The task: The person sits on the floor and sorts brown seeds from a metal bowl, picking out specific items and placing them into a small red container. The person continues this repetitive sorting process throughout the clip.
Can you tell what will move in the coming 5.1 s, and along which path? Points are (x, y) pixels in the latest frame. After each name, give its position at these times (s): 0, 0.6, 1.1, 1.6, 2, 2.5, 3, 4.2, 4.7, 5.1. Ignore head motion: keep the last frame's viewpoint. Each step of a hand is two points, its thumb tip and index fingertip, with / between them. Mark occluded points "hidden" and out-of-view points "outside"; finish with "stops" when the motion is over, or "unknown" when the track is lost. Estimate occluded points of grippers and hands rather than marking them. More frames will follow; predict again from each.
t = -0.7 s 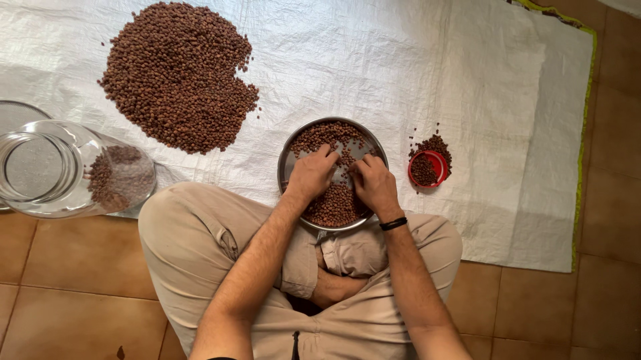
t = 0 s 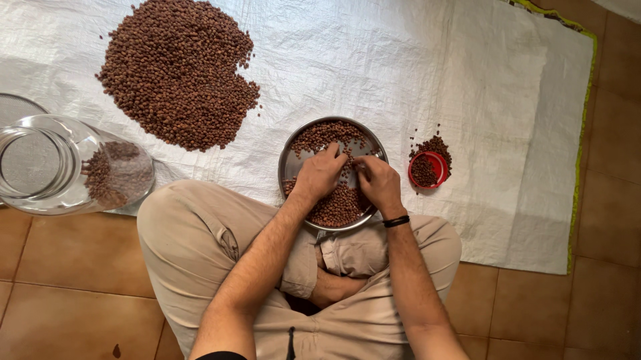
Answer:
small bunch of brown seeds: (352, 162) (351, 166) (363, 163) (351, 161) (354, 159) (358, 162) (383, 162) (378, 163) (364, 166) (371, 154)
left hand: (337, 166)/(340, 159) (343, 168)/(341, 162) (339, 164)/(343, 156) (341, 163)/(342, 154) (341, 166)/(343, 156) (343, 170)/(346, 161) (340, 170)/(344, 161) (345, 149)/(342, 164) (348, 155)/(355, 185) (322, 174)/(329, 161)
right hand: (360, 168)/(358, 161) (357, 170)/(358, 164) (369, 159)/(365, 161) (353, 167)/(355, 158) (357, 163)/(359, 160) (360, 165)/(359, 160) (387, 160)/(383, 158) (386, 161)/(381, 164) (367, 166)/(365, 164) (375, 171)/(371, 153)

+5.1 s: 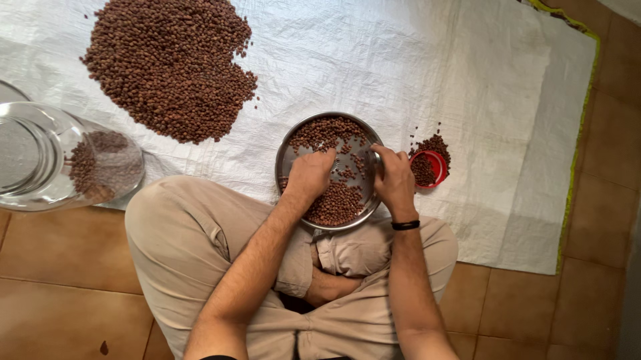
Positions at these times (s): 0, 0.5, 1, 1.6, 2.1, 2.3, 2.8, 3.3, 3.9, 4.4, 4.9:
small bunch of brown seeds: (375, 149) (369, 152) (366, 154) (373, 154) (365, 165) (363, 163) (355, 155) (360, 155) (382, 155) stops
left hand: (323, 168)/(330, 154) (330, 170)/(334, 166) (341, 158)/(347, 156) (339, 158)/(346, 156) (338, 158)/(344, 156) (341, 156)/(345, 155) (335, 135)/(339, 150) (340, 140)/(346, 130) (340, 153)/(341, 151) (351, 151)/(348, 151) (367, 164)/(373, 182)
right hand: (377, 166)/(374, 148) (368, 157)/(371, 151) (367, 157)/(371, 153) (373, 157)/(370, 153) (369, 167)/(369, 162) (367, 164)/(368, 159) (358, 160)/(360, 153) (363, 159)/(364, 153) (385, 155)/(383, 152) (387, 156)/(382, 152) (385, 165)/(384, 157)

